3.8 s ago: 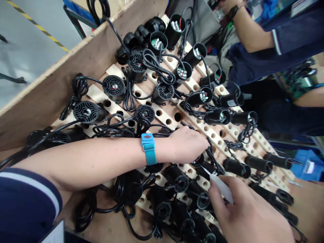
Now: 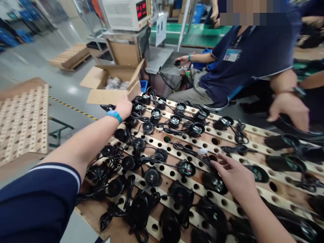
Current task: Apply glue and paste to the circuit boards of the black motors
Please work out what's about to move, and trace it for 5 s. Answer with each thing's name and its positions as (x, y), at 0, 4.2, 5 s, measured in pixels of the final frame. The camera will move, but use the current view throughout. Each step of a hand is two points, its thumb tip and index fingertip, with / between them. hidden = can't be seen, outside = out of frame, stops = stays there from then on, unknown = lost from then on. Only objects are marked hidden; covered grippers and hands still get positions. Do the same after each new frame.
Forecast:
right hand: (213, 161)/(217, 158) (190, 174)/(188, 163) (190, 174)/(185, 164)

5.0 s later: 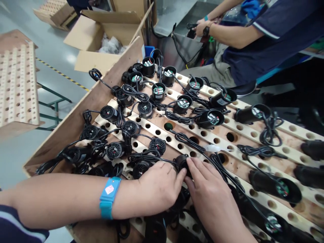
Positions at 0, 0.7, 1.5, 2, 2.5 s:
left hand: (177, 184)/(185, 171) (172, 184)/(183, 169) (171, 183)/(182, 167) (175, 175)/(182, 166) (180, 194)/(188, 183)

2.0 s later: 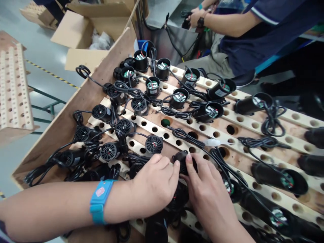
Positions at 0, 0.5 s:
left hand: (174, 173)/(180, 163) (179, 193)/(187, 180)

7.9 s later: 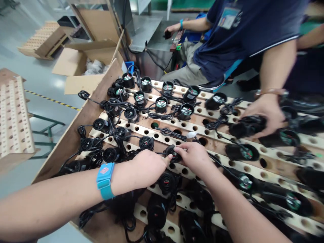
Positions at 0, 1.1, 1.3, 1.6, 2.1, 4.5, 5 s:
small white glue bottle: (191, 134) (191, 134) (191, 134) (191, 134) (190, 128) hidden hidden
left hand: (155, 169)/(170, 155) (161, 164)/(164, 161) (161, 164)/(164, 161) (162, 166)/(168, 159) (157, 169)/(169, 155) (174, 222)/(169, 188) (180, 193)/(175, 159)
right hand: (176, 148)/(174, 151) (176, 149)/(176, 152) (175, 148)/(176, 151) (183, 147)/(182, 152) (185, 134)/(191, 132) unknown

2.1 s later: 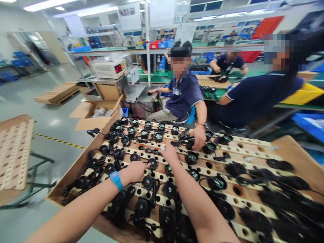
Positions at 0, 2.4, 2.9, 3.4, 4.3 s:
small white glue bottle: (163, 147) hidden hidden outside (175, 241)
left hand: (142, 173)/(150, 165) (150, 196)/(149, 182) (155, 183)/(153, 165) (155, 192)/(158, 175) outside/(180, 232)

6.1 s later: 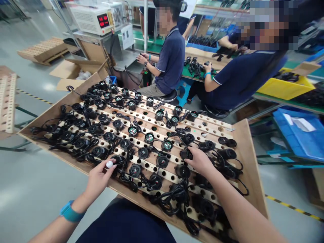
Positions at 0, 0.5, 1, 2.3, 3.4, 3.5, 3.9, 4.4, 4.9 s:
right hand: (187, 159)/(186, 148) (187, 158)/(183, 148) (184, 159)/(183, 147) (181, 137)/(179, 139) (189, 149)/(191, 148) (185, 153)/(194, 152) (179, 149)/(189, 151) (181, 156)/(193, 152) (192, 164)/(198, 158)

